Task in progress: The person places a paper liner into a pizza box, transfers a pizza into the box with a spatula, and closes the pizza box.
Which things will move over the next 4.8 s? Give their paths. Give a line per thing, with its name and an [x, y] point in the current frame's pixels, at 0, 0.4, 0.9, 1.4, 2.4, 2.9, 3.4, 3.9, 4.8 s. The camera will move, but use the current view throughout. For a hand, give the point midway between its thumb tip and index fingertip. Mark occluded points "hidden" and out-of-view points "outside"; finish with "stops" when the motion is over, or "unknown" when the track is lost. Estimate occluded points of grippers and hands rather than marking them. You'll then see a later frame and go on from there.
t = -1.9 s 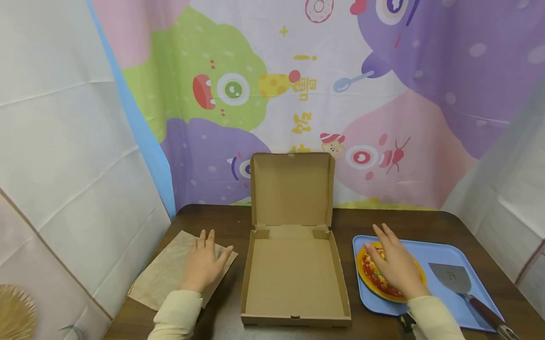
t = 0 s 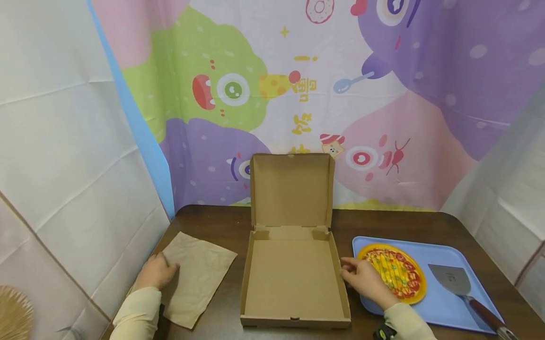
brown paper liner: [189, 278] [191, 279] [194, 277] [192, 275] [190, 264] [196, 250] [217, 246] [251, 255] [285, 266]
left hand: [172, 254] [169, 259] [161, 260] [160, 262] [155, 258] [161, 251] [183, 247] [213, 250] [244, 255]

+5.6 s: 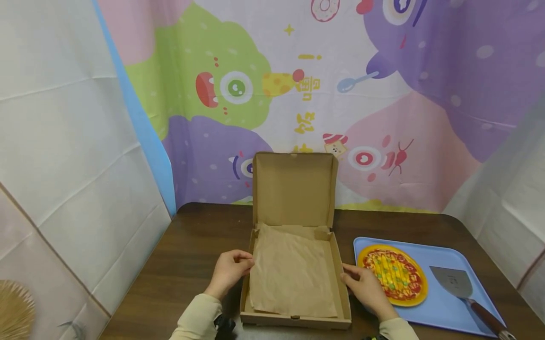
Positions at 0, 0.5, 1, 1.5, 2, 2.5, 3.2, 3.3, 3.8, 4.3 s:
brown paper liner: [293, 270] [295, 272] [297, 275] [296, 277] stops
left hand: [252, 256] [254, 259] [255, 257] [257, 260] [257, 263] [262, 259] [272, 243] [278, 242] [309, 245] [347, 259]
right hand: [334, 264] [335, 265] [335, 265] [334, 265] [334, 265] [334, 265] [334, 265] [336, 263] [373, 254] [425, 263]

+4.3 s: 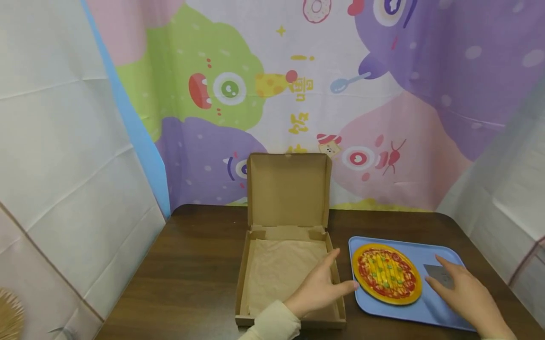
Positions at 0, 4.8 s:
left hand: [342, 258] [351, 285]

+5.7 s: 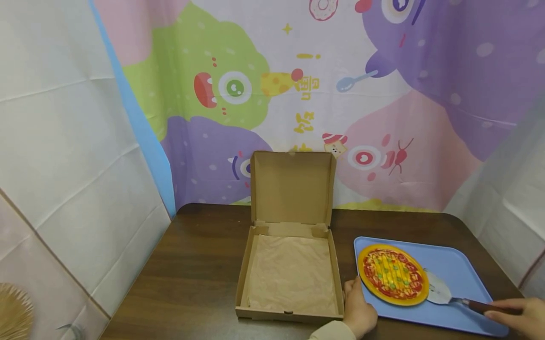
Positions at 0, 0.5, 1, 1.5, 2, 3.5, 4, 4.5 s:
toy pizza: [393, 274] [393, 274] [391, 272] [390, 272] [390, 271] [397, 261] [393, 254] [377, 245]
metal spatula with wooden handle: hidden [440, 291] [435, 287] [432, 287] [432, 289] [440, 282] [437, 274] [422, 264]
left hand: [356, 285] [356, 286] [356, 286] [356, 286] [356, 286] [359, 285] [357, 271] [302, 245]

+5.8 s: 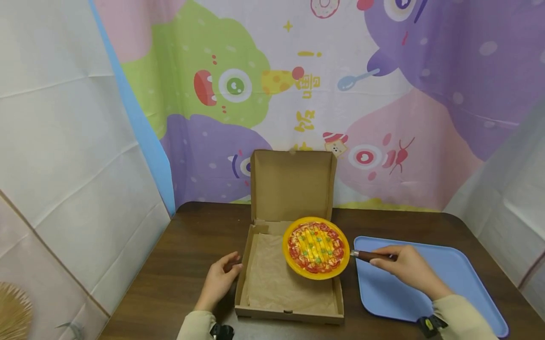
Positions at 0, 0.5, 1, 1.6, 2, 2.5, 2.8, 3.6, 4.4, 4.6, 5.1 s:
toy pizza: [316, 247] [305, 254] [296, 261] [293, 268] [291, 272] stops
metal spatula with wooden handle: [356, 254] [345, 258] [336, 263] [331, 268] [329, 269] [327, 269] [327, 269] [326, 265] [325, 260] stops
right hand: [362, 253] [350, 256] [341, 261] [337, 265] [334, 266] [333, 266] [333, 267] [334, 264] [334, 261] stops

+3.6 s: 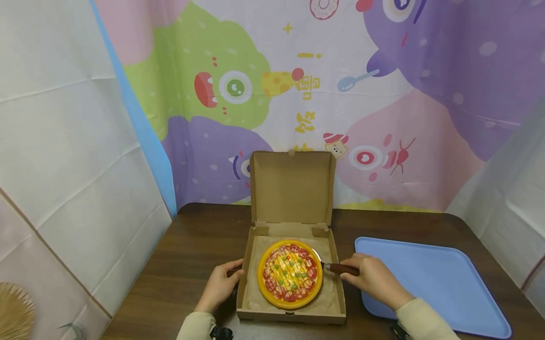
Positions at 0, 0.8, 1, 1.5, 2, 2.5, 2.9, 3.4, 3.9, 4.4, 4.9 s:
metal spatula with wooden handle: [327, 266] [326, 261] [326, 260] [327, 258] [326, 254] [327, 251] [328, 249] [330, 247] [335, 240] [348, 243] [381, 245]
right hand: [334, 265] [335, 262] [335, 261] [335, 259] [335, 257] [335, 254] [336, 253] [337, 251] [342, 246] [357, 246] [391, 252]

